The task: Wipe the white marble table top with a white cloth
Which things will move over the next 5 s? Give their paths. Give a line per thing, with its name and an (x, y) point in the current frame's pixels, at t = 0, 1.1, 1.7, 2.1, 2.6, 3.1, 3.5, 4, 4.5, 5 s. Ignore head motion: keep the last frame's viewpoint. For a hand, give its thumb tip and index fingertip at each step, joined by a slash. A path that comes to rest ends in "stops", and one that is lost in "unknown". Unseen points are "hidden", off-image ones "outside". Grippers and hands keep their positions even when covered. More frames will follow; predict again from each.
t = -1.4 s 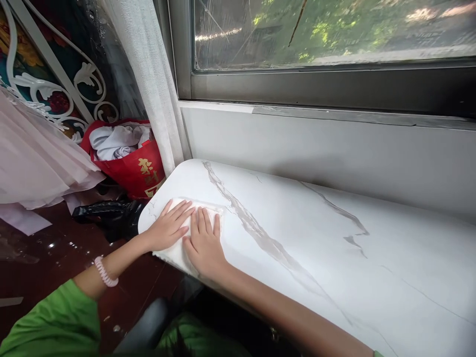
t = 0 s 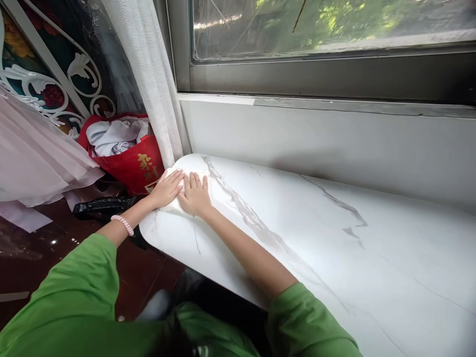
white folded cloth: (181, 192) (181, 207) (204, 166) (202, 183) (199, 241) (209, 214) (227, 174) (229, 176) (243, 235) (259, 262)
left hand: (181, 186)/(185, 174) (179, 197)/(184, 185) (204, 159)/(208, 152) (203, 175)/(208, 166) (198, 231)/(206, 211) (208, 206)/(213, 191) (226, 167)/(231, 158) (227, 171)/(232, 161) (241, 227)/(244, 207) (259, 250)/(264, 226)
right hand: (180, 190)/(186, 176) (180, 202)/(184, 185) (205, 161)/(208, 152) (203, 179)/(207, 167) (198, 239)/(201, 214) (208, 212)/(211, 192) (227, 170)/(229, 160) (230, 174)/(231, 164) (244, 234)/(241, 210) (259, 257)/(256, 229)

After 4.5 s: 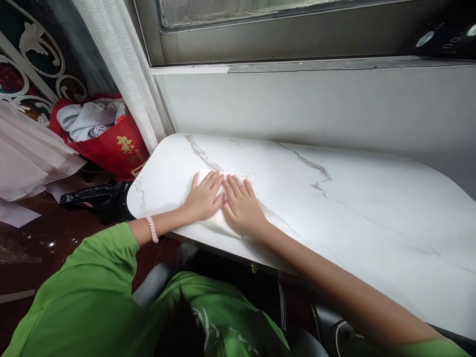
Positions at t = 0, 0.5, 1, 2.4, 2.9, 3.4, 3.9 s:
white folded cloth: (224, 201) (238, 221) (246, 154) (300, 241) (288, 185) (288, 152) (293, 157)
left hand: (221, 194)/(224, 177) (237, 210)/(242, 191) (244, 145)/(248, 137) (305, 239)/(299, 208) (288, 175)/(288, 159) (291, 143)/(293, 134) (293, 151)/(292, 139)
right hand: (225, 200)/(222, 180) (238, 217)/(235, 194) (248, 150)/(245, 139) (307, 241)/(307, 211) (295, 174)/(287, 157) (299, 142)/(291, 132) (298, 152)/(293, 140)

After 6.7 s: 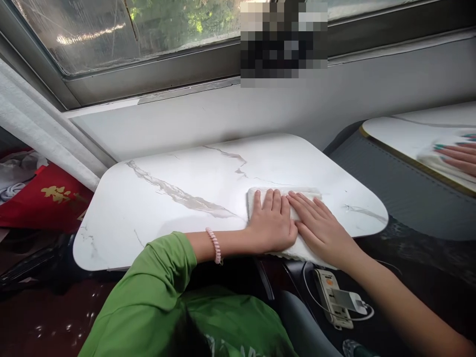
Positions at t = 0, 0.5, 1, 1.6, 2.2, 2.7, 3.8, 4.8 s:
white folded cloth: (290, 224) (276, 189) (258, 152) (266, 167) (319, 216) (313, 200) (307, 158) (325, 194)
left hand: (293, 220)/(284, 197) (276, 183)/(272, 168) (255, 146)/(254, 138) (264, 158)/(258, 148) (326, 211)/(310, 189) (315, 195)/(303, 175) (309, 152)/(302, 140) (329, 186)/(322, 170)
right hand: (295, 220)/(285, 195) (279, 183)/(270, 169) (260, 146)/(253, 138) (268, 159)/(258, 149) (324, 211)/(311, 188) (315, 194)/(303, 172) (310, 153)/(301, 140) (331, 188)/(318, 168)

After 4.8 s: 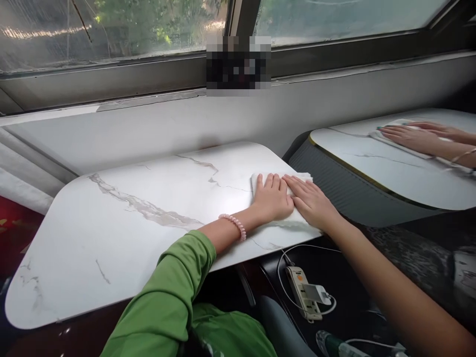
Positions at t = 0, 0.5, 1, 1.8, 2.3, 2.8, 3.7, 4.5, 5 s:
white folded cloth: (287, 201) (241, 163) (232, 157) (255, 218) (238, 203) (208, 164) (226, 224) (192, 188) (185, 168)
left hand: (289, 195)/(282, 179) (239, 159)/(237, 150) (230, 151)/(229, 145) (255, 215)/(251, 196) (239, 199)/(235, 183) (204, 157)/(205, 150) (228, 218)/(223, 200) (187, 180)/(188, 170) (181, 158)/(182, 152)
right hand: (291, 195)/(279, 177) (243, 159)/(236, 149) (235, 151)/(228, 143) (258, 215)/(249, 193) (242, 198)/(233, 180) (209, 158)/(204, 150) (229, 220)/(222, 200) (192, 182)/(188, 170) (185, 159)/(183, 152)

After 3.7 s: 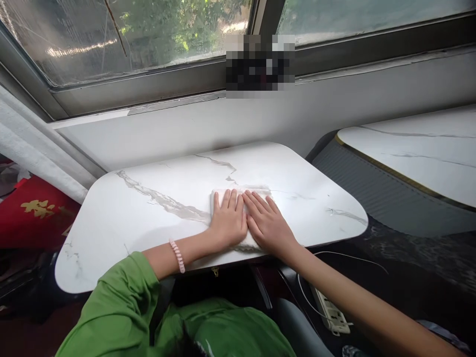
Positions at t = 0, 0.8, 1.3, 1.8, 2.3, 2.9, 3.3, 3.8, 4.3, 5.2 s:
white folded cloth: (244, 218) (210, 184) (203, 165) (205, 174) (211, 242) (196, 216) (178, 174) (176, 173) (178, 223) (155, 187)
left hand: (246, 213)/(241, 195) (206, 176)/(206, 167) (200, 155)/(201, 150) (202, 169)/(201, 162) (207, 236)/(206, 215) (192, 205)/(191, 193) (173, 168)/(176, 162) (172, 169)/(173, 162) (176, 216)/(175, 201) (150, 181)/(153, 174)
right hand: (247, 214)/(241, 196) (210, 178)/(207, 167) (204, 157)/(202, 150) (207, 171)/(204, 162) (212, 239)/(205, 217) (197, 206)/(191, 195) (177, 170)/(175, 163) (176, 170)/(174, 163) (178, 217)/(175, 201) (154, 182)/(152, 174)

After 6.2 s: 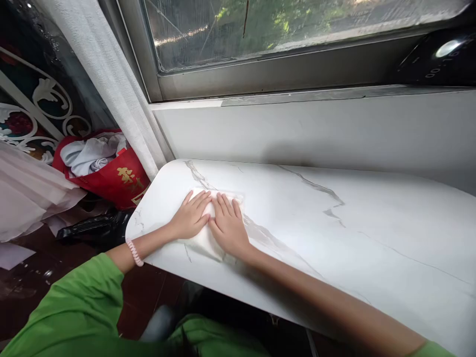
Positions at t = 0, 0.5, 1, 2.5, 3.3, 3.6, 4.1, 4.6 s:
white folded cloth: (210, 223) (197, 261) (187, 190) (155, 229) (164, 198) (182, 172) (184, 171) (181, 205)
left hand: (208, 213)/(214, 198) (194, 250)/(201, 226) (187, 182)/(192, 173) (151, 220)/(157, 204) (162, 190)/(168, 180) (179, 167)/(184, 160) (182, 165)/(185, 158) (181, 196)/(187, 186)
right hand: (212, 216)/(211, 197) (194, 258)/(194, 226) (185, 185)/(190, 172) (148, 229)/(155, 206) (163, 192)/(167, 178) (180, 168)/(183, 158) (183, 167)/(186, 157) (178, 203)/(185, 185)

